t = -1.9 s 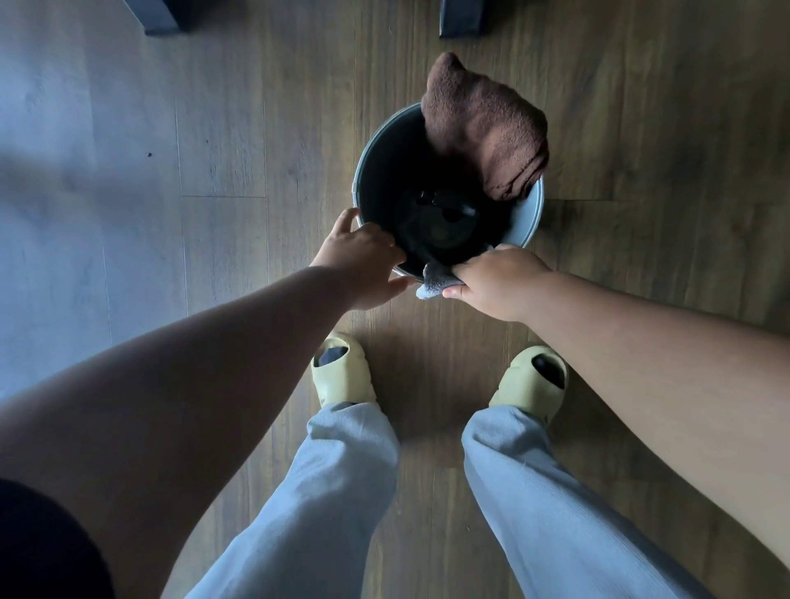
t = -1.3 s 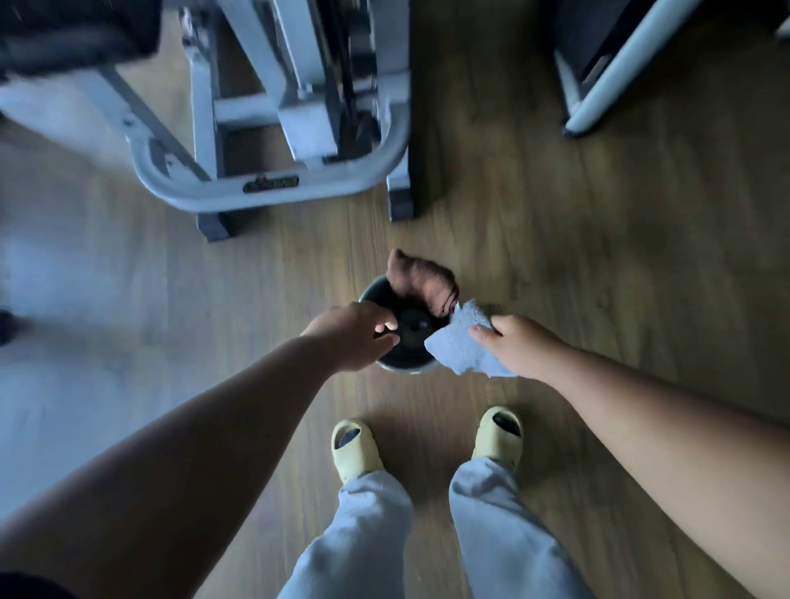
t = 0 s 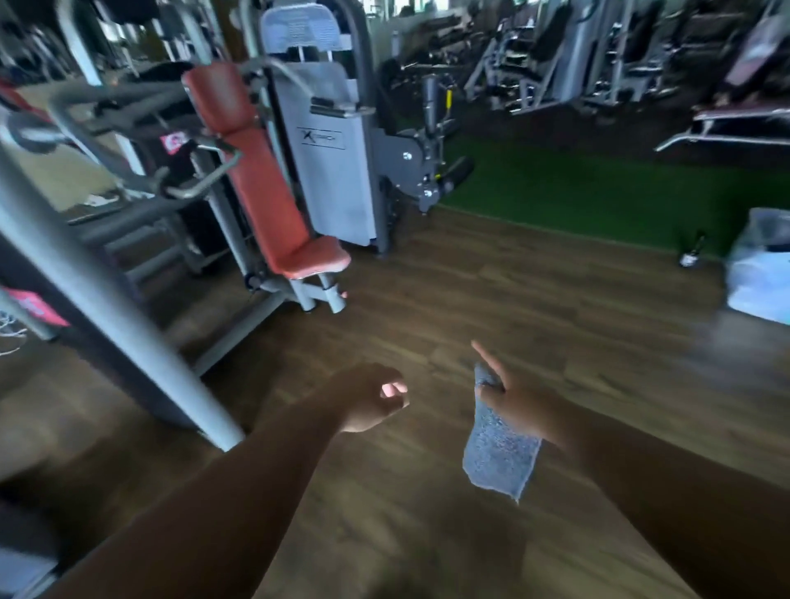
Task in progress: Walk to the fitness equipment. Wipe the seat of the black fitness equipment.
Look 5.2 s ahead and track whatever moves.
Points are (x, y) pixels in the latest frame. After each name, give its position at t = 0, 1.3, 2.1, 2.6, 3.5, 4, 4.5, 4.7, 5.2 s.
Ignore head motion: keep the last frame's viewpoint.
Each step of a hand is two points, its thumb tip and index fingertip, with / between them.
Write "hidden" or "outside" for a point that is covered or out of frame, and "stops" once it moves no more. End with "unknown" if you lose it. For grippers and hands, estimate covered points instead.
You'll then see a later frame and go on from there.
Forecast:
gray cleaning rag: (500, 441) (587, 173) (584, 124) (575, 96) (517, 86) (481, 94) (453, 92) (440, 94) (445, 117)
left hand: (407, 397)/(407, 392) (537, 163)/(532, 166) (553, 114)/(550, 118) (546, 96)/(542, 100) (495, 86)/(493, 90) (465, 103)/(463, 107) (440, 109)/(437, 113) (436, 114)/(433, 118) (432, 128)/(424, 131)
right hand: (479, 385)/(468, 349) (586, 165)/(578, 160) (585, 116)/(580, 114) (574, 90)/(568, 91) (514, 81)/(509, 82) (479, 92)/(475, 94) (449, 89)/(441, 89) (448, 99)/(438, 96) (447, 119)/(439, 119)

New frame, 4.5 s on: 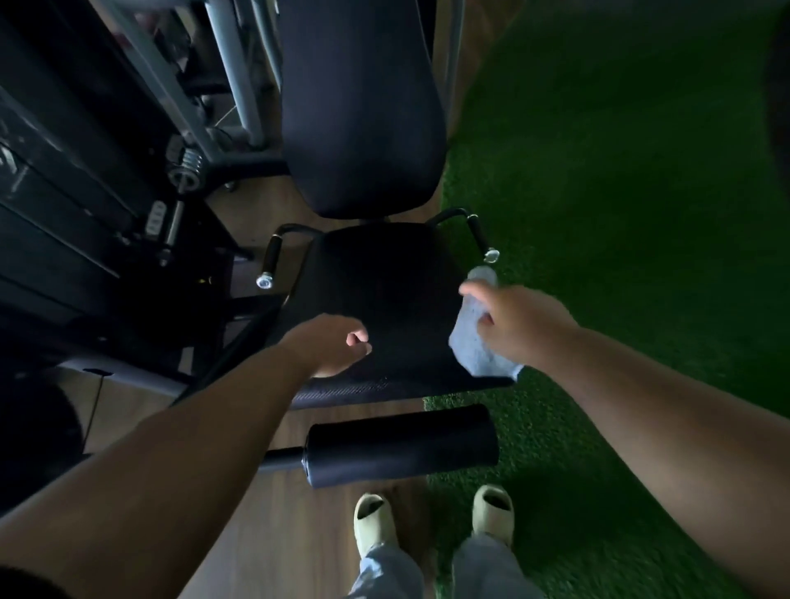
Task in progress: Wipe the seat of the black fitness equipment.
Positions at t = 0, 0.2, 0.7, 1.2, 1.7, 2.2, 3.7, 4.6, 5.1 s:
gray cleaning rag: (479, 336) (469, 272) (453, 339) (445, 341) (453, 346) (446, 344) (433, 300) (433, 274) (434, 272)
left hand: (370, 342)/(367, 340) (385, 328)/(381, 321) (365, 339)/(350, 319) (354, 334)/(339, 313) (354, 333)/(339, 314) (353, 334)/(339, 314) (352, 300)/(337, 283) stops
right hand: (484, 306)/(460, 274) (488, 314)/(448, 277) (442, 353)/(445, 316) (433, 351)/(433, 325) (435, 364)/(436, 332) (429, 357)/(428, 329) (401, 308)/(403, 287) (415, 279)/(417, 263) (418, 275)/(419, 262)

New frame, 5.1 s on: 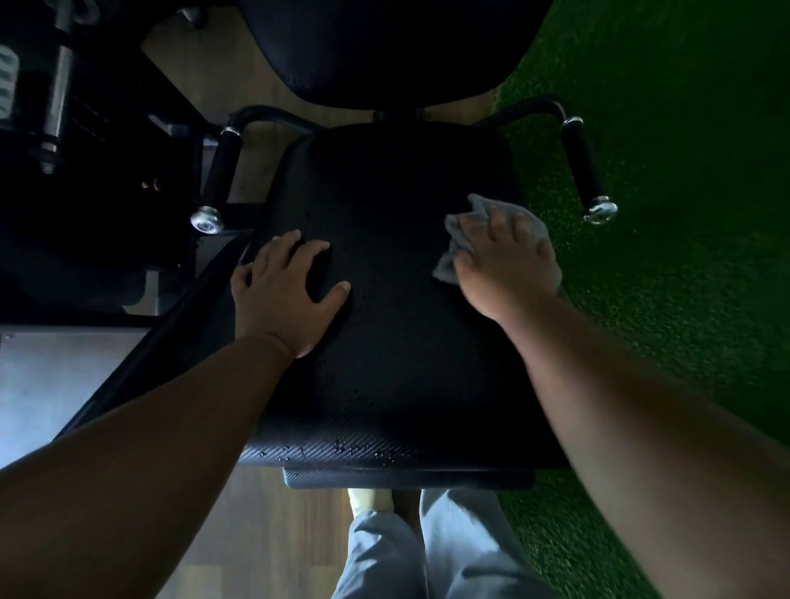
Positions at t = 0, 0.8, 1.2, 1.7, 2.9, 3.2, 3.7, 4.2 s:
gray cleaning rag: (495, 242) (479, 263) (461, 208) (453, 192) (482, 210) (454, 171) (440, 143) (424, 141)
left hand: (343, 283)/(322, 242) (352, 248)/(328, 208) (367, 226)/(343, 183) stops
right hand: (466, 249)/(470, 215) (453, 278)/(438, 238) (426, 216)/(419, 183) (430, 209)/(418, 177) (457, 201)/(460, 171) (421, 171)/(422, 144) (395, 149)/(401, 122) (376, 137)/(381, 114)

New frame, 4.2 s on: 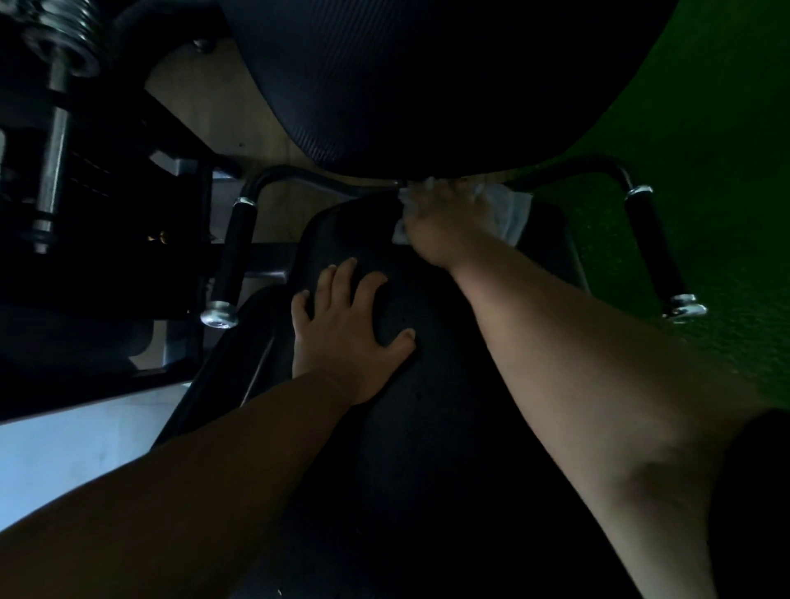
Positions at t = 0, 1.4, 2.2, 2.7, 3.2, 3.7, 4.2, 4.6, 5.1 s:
gray cleaning rag: (465, 215) (407, 272) (344, 231) (334, 230) (323, 273) (299, 343) (310, 387) (337, 338) (302, 346)
left hand: (410, 327)/(380, 273) (453, 277)/(434, 229) (380, 211)/(366, 185) (365, 224)/(361, 193) (364, 265)/(357, 222) (352, 330)/(349, 286) (363, 402)/(347, 332) (401, 345)/(392, 294) (378, 352)/(374, 304)
right hand: (411, 212)/(415, 181) (504, 252)/(512, 211) (501, 254)/(509, 209) (500, 253)/(506, 208) (488, 253)/(501, 207) (484, 254)/(500, 208) (484, 255)/(499, 209) (480, 391)/(497, 328) (480, 379)/(496, 319)

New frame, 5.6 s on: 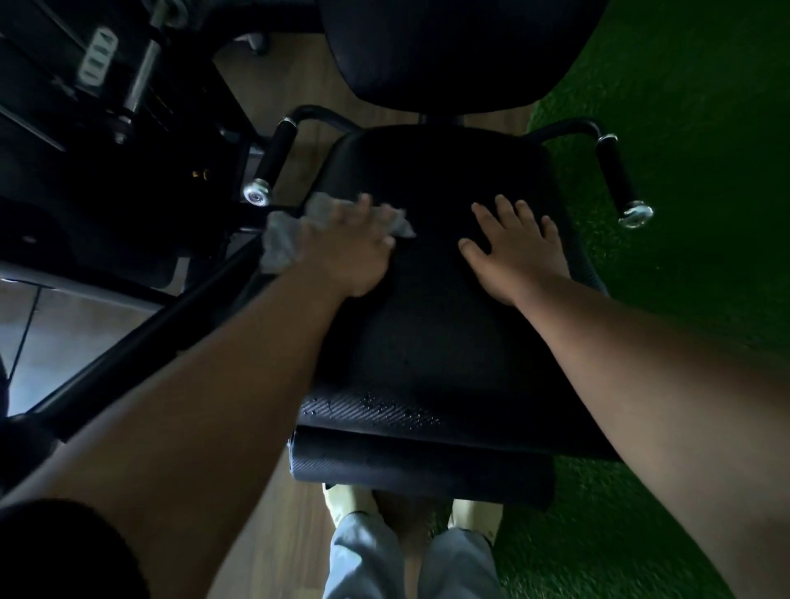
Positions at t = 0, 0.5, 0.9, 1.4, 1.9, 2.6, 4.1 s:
gray cleaning rag: (331, 235) (299, 257) (257, 302) (248, 331) (210, 381) (228, 384) (422, 409)
left hand: (390, 240)/(392, 208) (371, 265)/(372, 233) (314, 295)/(317, 256) (306, 346)/(317, 297) (263, 391)/(271, 339) (293, 378)/(298, 329) (303, 370)/(297, 319)
right hand: (465, 239)/(480, 201) (465, 238)/(479, 201) (465, 239)/(480, 202) (466, 240)/(479, 202) (489, 307)/(490, 264) (494, 325)/(492, 281) (475, 352)/(473, 319)

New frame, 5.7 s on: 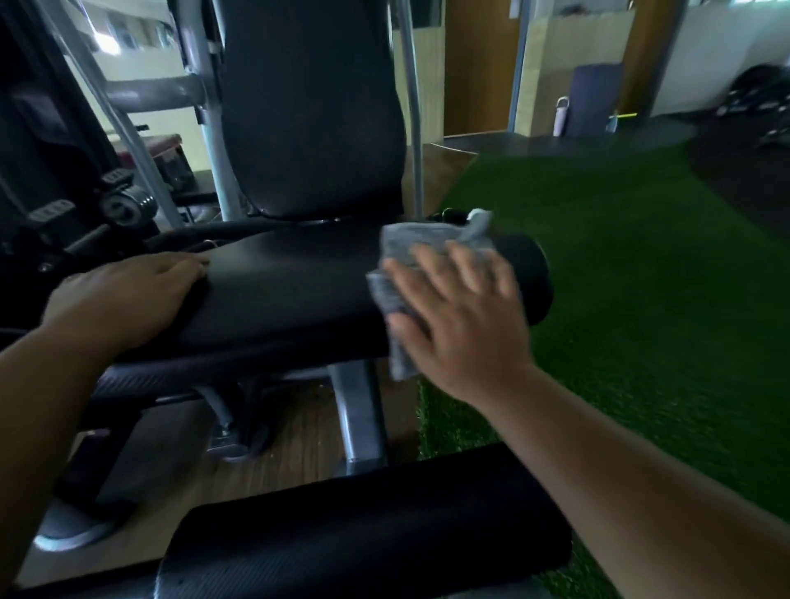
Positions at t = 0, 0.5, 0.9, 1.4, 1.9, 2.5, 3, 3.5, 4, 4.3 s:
gray cleaning rag: (432, 287) (346, 307) (410, 296) (487, 282) (327, 302) (237, 315) (174, 309) (185, 309) (138, 273) (222, 220)
right hand: (409, 306)/(415, 261) (304, 339)/(303, 284) unknown

